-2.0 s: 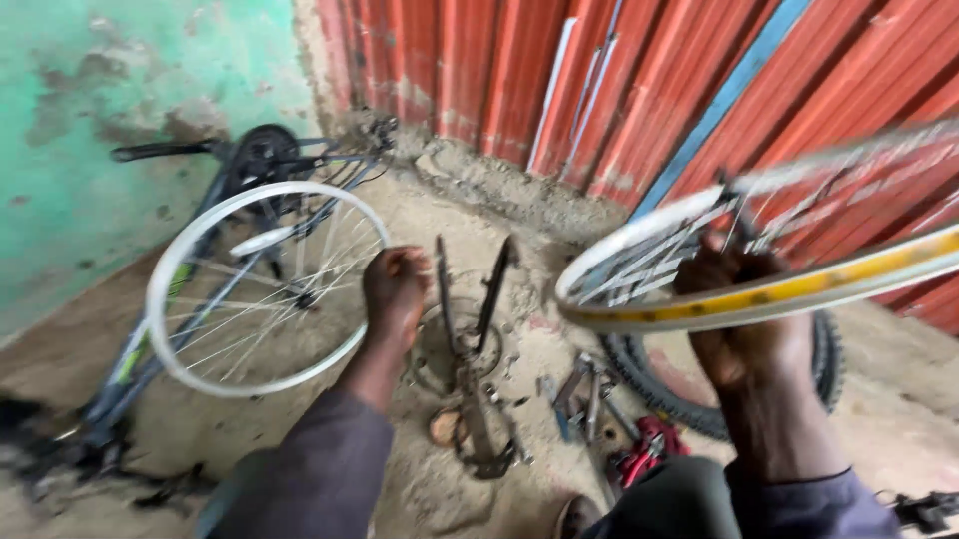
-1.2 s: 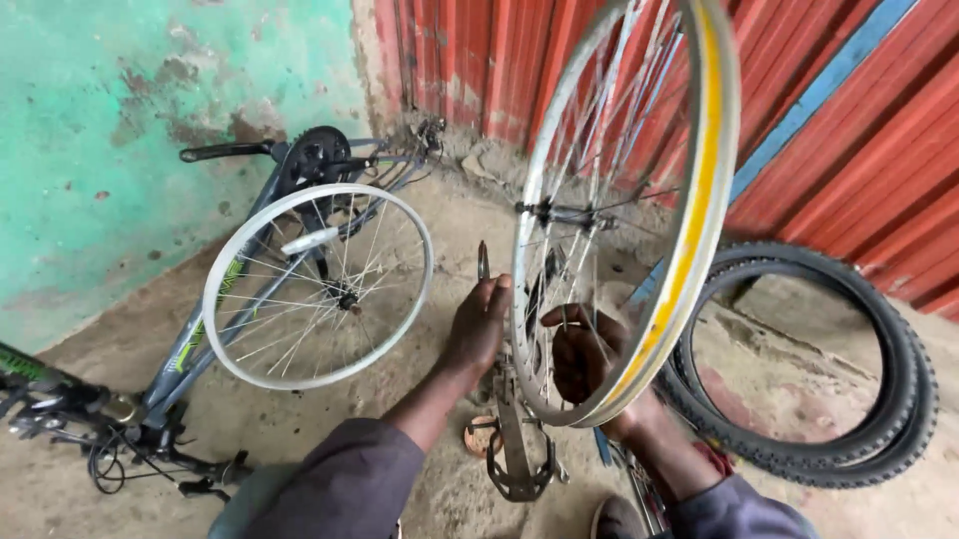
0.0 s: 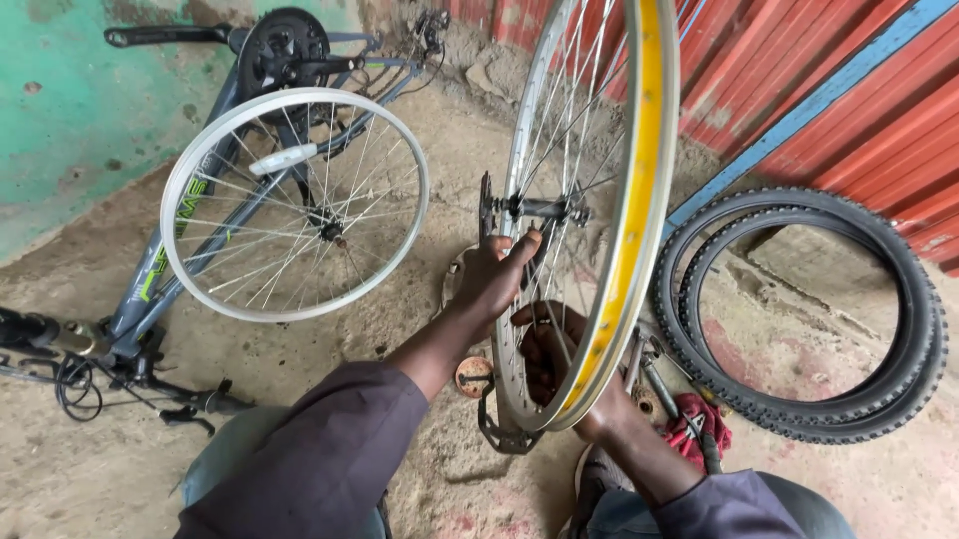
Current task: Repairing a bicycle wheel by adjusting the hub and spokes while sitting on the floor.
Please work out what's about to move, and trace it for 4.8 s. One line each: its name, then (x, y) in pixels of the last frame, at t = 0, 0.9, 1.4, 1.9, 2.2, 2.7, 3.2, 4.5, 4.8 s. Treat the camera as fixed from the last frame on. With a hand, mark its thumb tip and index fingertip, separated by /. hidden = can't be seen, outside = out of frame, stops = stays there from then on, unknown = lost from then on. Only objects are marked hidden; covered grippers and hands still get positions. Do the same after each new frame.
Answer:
bicycle wheel with yellow rim tape: (569, 210) (545, 212) (545, 210) (523, 230) (531, 232) (537, 233) (538, 232) (522, 236) (521, 239)
left hand: (538, 233)/(508, 246) (520, 223)/(493, 228) (522, 229)/(496, 232) (511, 251)/(502, 258) (509, 257)/(511, 267) (500, 258)/(505, 271) (511, 258)/(516, 272) (518, 269)/(513, 277) (514, 269)/(510, 276)
right hand: (528, 347)/(524, 360) (500, 332)/(495, 338) (495, 363)/(488, 372) (577, 297)/(566, 310) (579, 247)/(590, 236) (564, 240)/(581, 229) (565, 241)/(571, 239) (549, 351)/(559, 383) (554, 336)/(546, 358)

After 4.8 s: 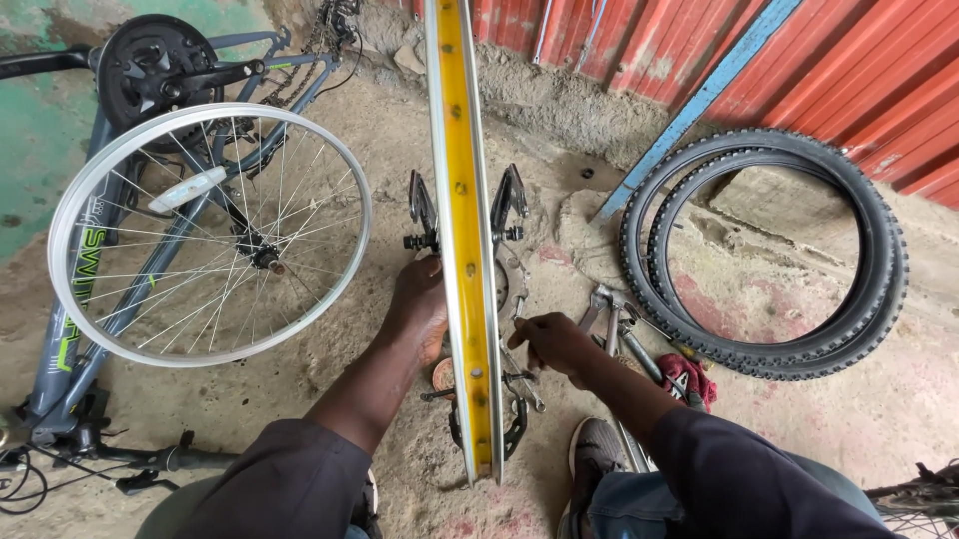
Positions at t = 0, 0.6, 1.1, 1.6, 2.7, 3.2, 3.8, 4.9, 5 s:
bicycle wheel with yellow rim tape: (466, 237) (463, 238) (467, 241) (466, 243) (482, 243) (487, 238) (493, 233) (482, 215) (485, 216)
left hand: (463, 269)/(461, 277) (462, 268)/(461, 280) (466, 269)/(461, 284) (459, 267)/(447, 288) (453, 274)/(461, 292) (460, 268)/(467, 281) (474, 271)/(470, 277) (471, 245)/(461, 264) (468, 249)/(460, 263)
right hand: (520, 330)/(516, 353) (530, 316)/(530, 340) (529, 318)/(526, 346) (530, 307)/(524, 330) (523, 326)/(525, 346) (556, 226)/(541, 243) (523, 250)/(523, 239) (516, 222)/(521, 212) (517, 221)/(523, 207)

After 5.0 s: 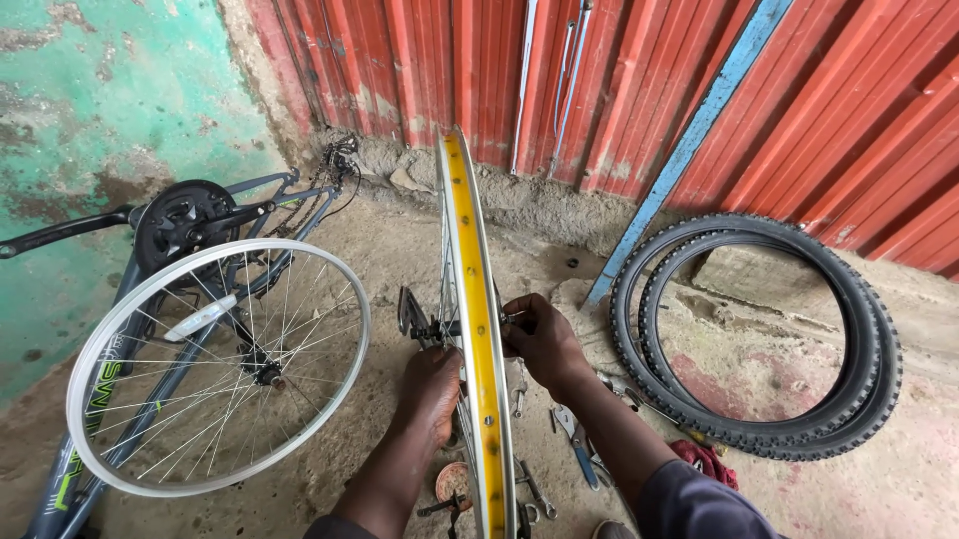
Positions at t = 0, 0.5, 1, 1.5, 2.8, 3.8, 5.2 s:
bicycle wheel with yellow rim tape: (474, 328) (472, 321) (473, 323) (455, 323) (457, 318) (485, 313) (487, 311)
left hand: (460, 358)/(453, 372) (456, 350)/(452, 359) (453, 346)/(451, 359) (468, 340)/(467, 355) (454, 344)/(453, 358) (454, 340)/(455, 345) (457, 334)/(443, 340)
right hand: (502, 331)/(507, 318) (506, 325)/(499, 312) (509, 309)/(504, 327) (501, 317)/(501, 327) (508, 348)/(503, 335) (509, 317)/(504, 315) (507, 304)/(504, 315)

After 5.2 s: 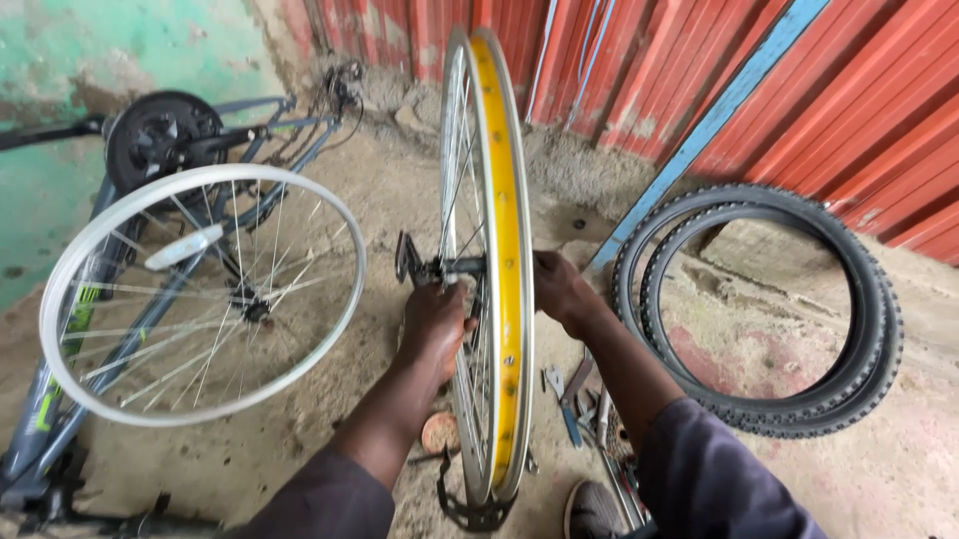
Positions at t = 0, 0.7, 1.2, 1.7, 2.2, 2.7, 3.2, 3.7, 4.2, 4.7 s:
left hand: (456, 287)/(440, 292) (453, 289)/(454, 300) (453, 289)/(451, 303) (454, 289)/(453, 300) (452, 290)/(452, 301) (452, 290)/(452, 302) (454, 289)/(453, 299) (459, 292)/(460, 302) (458, 293)/(458, 299) (455, 292)/(447, 297)
right hand: (510, 258)/(506, 270) (508, 395)/(513, 399) (514, 376)/(514, 367) (508, 364)/(508, 354) (511, 365)/(518, 365) (516, 383)/(517, 378) (523, 333)/(528, 329) (517, 263)/(512, 253) (516, 267)/(514, 258) (517, 248)/(509, 274)

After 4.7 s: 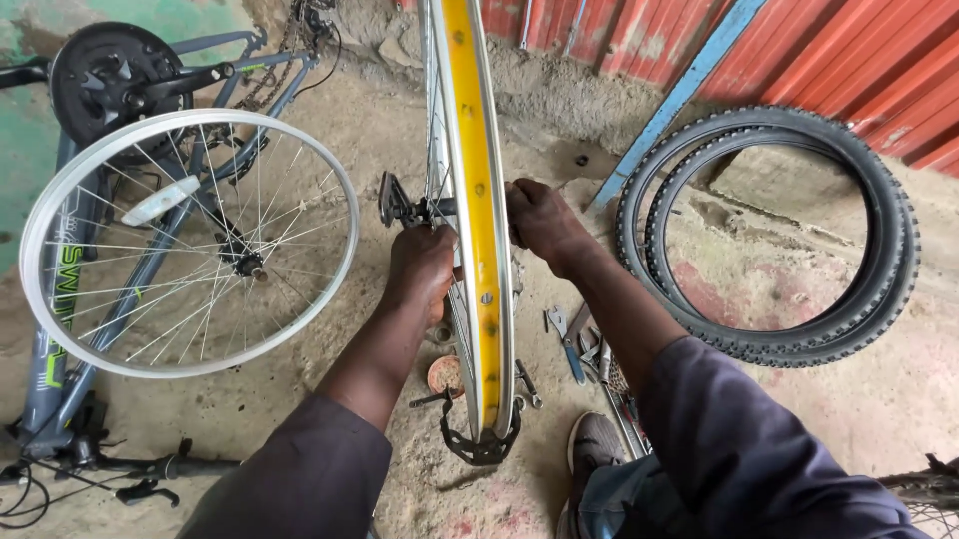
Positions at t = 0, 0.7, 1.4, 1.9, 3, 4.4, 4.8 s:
right hand: (508, 185)/(501, 214) (509, 335)/(512, 319) (510, 300)/(515, 290) (513, 349)/(518, 350) (518, 346)/(523, 356) (512, 314)/(513, 313) (512, 329)/(510, 324)

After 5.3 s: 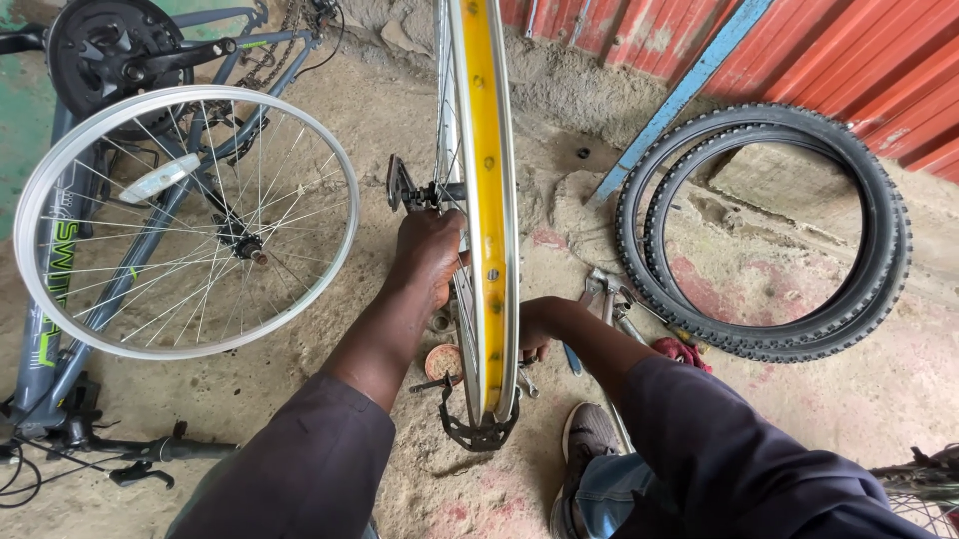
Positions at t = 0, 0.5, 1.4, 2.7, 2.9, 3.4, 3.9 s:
right hand: (512, 353)/(512, 355) (514, 314)/(513, 311) (521, 352)/(512, 349) (523, 337)/(530, 347) (518, 328)/(517, 342) (520, 315)/(528, 328) (520, 338)/(509, 341)

